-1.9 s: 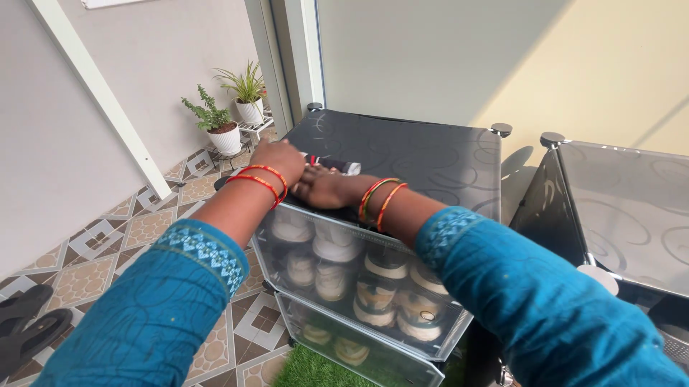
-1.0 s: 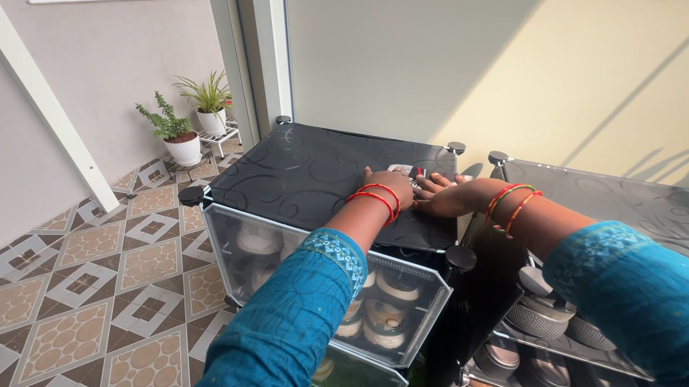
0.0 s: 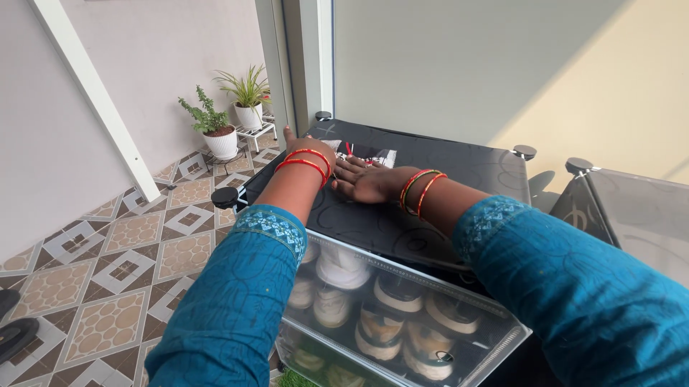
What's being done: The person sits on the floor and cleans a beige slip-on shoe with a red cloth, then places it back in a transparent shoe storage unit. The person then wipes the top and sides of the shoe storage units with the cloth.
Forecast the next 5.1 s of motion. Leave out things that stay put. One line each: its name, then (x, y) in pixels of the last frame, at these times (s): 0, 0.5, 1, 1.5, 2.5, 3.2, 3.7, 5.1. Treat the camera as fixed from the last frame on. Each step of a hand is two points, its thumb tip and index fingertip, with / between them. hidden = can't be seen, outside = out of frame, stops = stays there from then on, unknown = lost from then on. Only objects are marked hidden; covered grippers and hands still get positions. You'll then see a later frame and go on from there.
black, white and red patterned cloth: (358, 156) (421, 137) (495, 177) (570, 274) outside outside hidden outside
left hand: (328, 175)/(329, 156) (399, 162)/(394, 150) (469, 199)/(475, 189) (535, 251)/(535, 240) outside outside outside outside
right hand: (337, 181)/(334, 165) (410, 173)/(404, 157) (501, 203)/(486, 186) (591, 265)/(567, 255) outside unknown

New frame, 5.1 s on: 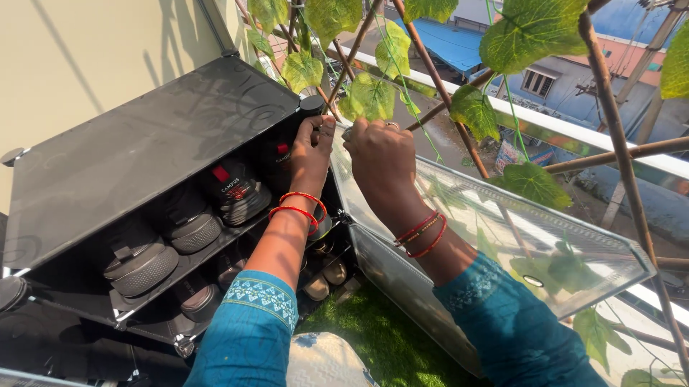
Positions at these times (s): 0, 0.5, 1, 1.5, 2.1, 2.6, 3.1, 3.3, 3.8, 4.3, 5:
black, white and red patterned cloth: (348, 134) (513, 224) (627, 332) (548, 340) (608, 330) (644, 324) (610, 327) (612, 324) (632, 334) (624, 285) (470, 220)
translucent shoe rack door with ring pull: (484, 231) (440, 234) (464, 264) (459, 241) (479, 256) (491, 273) (480, 268) (473, 271) (463, 279) (452, 253) (459, 269)
left hand: (332, 120)/(331, 124) (355, 127)/(326, 119) (571, 274)/(569, 246) (580, 267)/(579, 243) (585, 263)/(588, 240) (613, 325)/(592, 287) (550, 296)/(557, 280) (570, 300)/(558, 276) outside/(594, 314) (656, 315)/(557, 235) (490, 226)/(427, 191)
right hand: (349, 142)/(365, 140) (509, 231)/(541, 230) (636, 321)/(643, 297) (547, 351)/(559, 331) (605, 329)/(622, 313) (620, 323)/outside outside/(636, 270) (662, 345)/(627, 270) outside/(636, 281) outside/(632, 247) (672, 352)/(634, 282)

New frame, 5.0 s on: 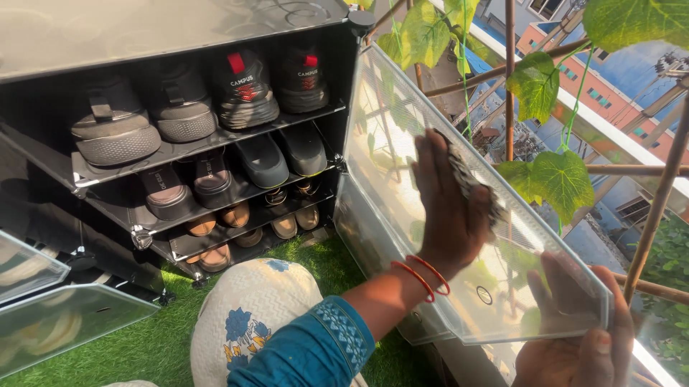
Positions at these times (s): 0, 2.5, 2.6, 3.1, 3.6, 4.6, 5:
black, white and red patterned cloth: (469, 183) (452, 157) (479, 193) (565, 314) (452, 212) (504, 266) (520, 316)
translucent shoe rack door with ring pull: (452, 210) (444, 206) (454, 201) (453, 195) (457, 206) (457, 196) (466, 202)
left hand: (487, 193)/(437, 144) (470, 177)/(430, 124) (489, 213)/(463, 155) (544, 311)/(589, 306) (447, 219)/(466, 199) (493, 285)/(516, 250) (503, 322)/(535, 320)
right hand: (618, 342)/(601, 280) (634, 306)/(612, 260) (635, 312)/(614, 265) (642, 351)/(604, 294) (636, 327)/(613, 280) (632, 347)/(606, 288) (637, 365)/(609, 305)

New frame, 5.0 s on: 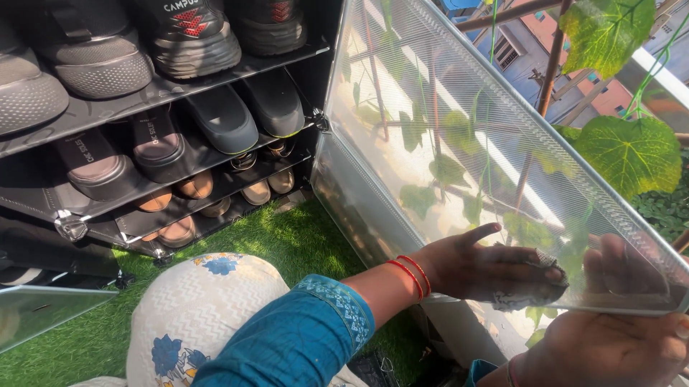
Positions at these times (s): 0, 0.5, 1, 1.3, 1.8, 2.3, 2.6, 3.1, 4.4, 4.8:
black, white and red patterned cloth: (533, 285) (462, 195) (358, 100) (381, 135) (494, 282) (452, 268) (413, 228) (339, 147) (321, 78) (323, 117)
translucent shoe rack door with ring pull: (474, 161) (471, 158) (470, 170) (470, 168) (471, 161) (470, 158) (471, 161) (470, 157) (458, 132) (460, 129)
left hand: (513, 291)/(551, 289) (456, 203)/(479, 184) (380, 114)/(341, 73) (406, 156)/(368, 115) (477, 297)/(506, 269) (420, 266)/(453, 254) (386, 222)/(416, 203) (354, 169)/(350, 133) (314, 106)/(325, 97) (307, 101)/(329, 94)
right hand: (677, 342)/(641, 274) (654, 312)/(642, 276) (649, 318)/(632, 277) (645, 320)/(624, 276) (647, 325)/(621, 276) (663, 325)/(627, 273) (668, 322)/(627, 271) (636, 317)/(634, 269) (326, 91)/(322, 53) (334, 133)/(320, 100)

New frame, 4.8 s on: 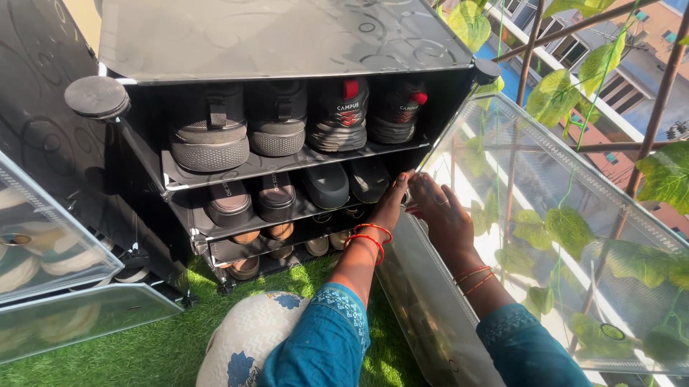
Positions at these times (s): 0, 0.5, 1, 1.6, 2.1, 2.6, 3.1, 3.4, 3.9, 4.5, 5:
black, white and red patterned cloth: (415, 190) (446, 145) (432, 189) (445, 204) (533, 163) (476, 244) (562, 237) (479, 271) (599, 224) (539, 301) (610, 327)
translucent shoe rack door with ring pull: (544, 231) (542, 230) (548, 236) (552, 239) (565, 232) (558, 238) (549, 238) (544, 232) (554, 230) (542, 230) (552, 233)
left hand: (402, 174)/(415, 169) (401, 176)/(413, 172) (419, 189)/(419, 174) (440, 209)/(429, 182) (452, 221)/(437, 189) (460, 237)/(441, 210) (430, 237)/(434, 248) (421, 238)/(434, 247) stops
right hand: (420, 206)/(417, 177) (439, 160)/(453, 128) (437, 206)/(428, 179) (447, 227)/(437, 201) (519, 184)/(544, 152) (474, 260)/(472, 233) (545, 254)/(583, 225) (484, 284)/(481, 256) (575, 237)/(623, 211) (540, 316)/(552, 288) (596, 333)/(644, 319)

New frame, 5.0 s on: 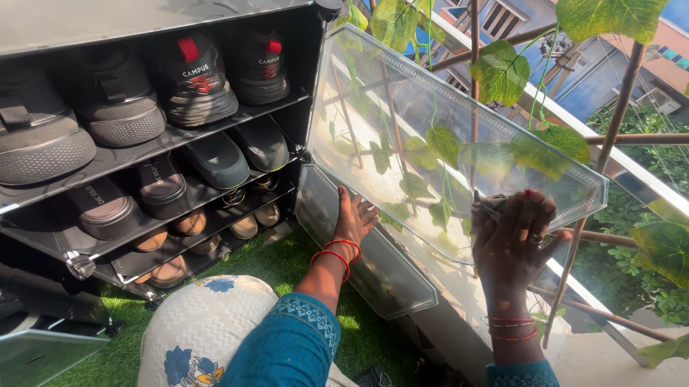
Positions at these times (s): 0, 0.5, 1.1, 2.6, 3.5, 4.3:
black, white and red patterned cloth: (497, 210) (505, 203) (351, 65) (387, 209) (579, 271) (175, 356)
translucent shoe rack door with ring pull: (441, 145) (435, 140) (444, 151) (444, 151) (422, 200) (208, 225)
left hand: (339, 188)/(358, 195) (340, 186)/(359, 193) (337, 188)/(362, 193) (338, 189)/(360, 195) (328, 207)/(337, 196) (163, 357)/(167, 309)
right hand: (489, 219)/(520, 194) (483, 203)/(547, 204) (339, 74)/(377, 45) (399, 217)/(391, 192) (544, 258)/(550, 259) (173, 364)/(152, 303)

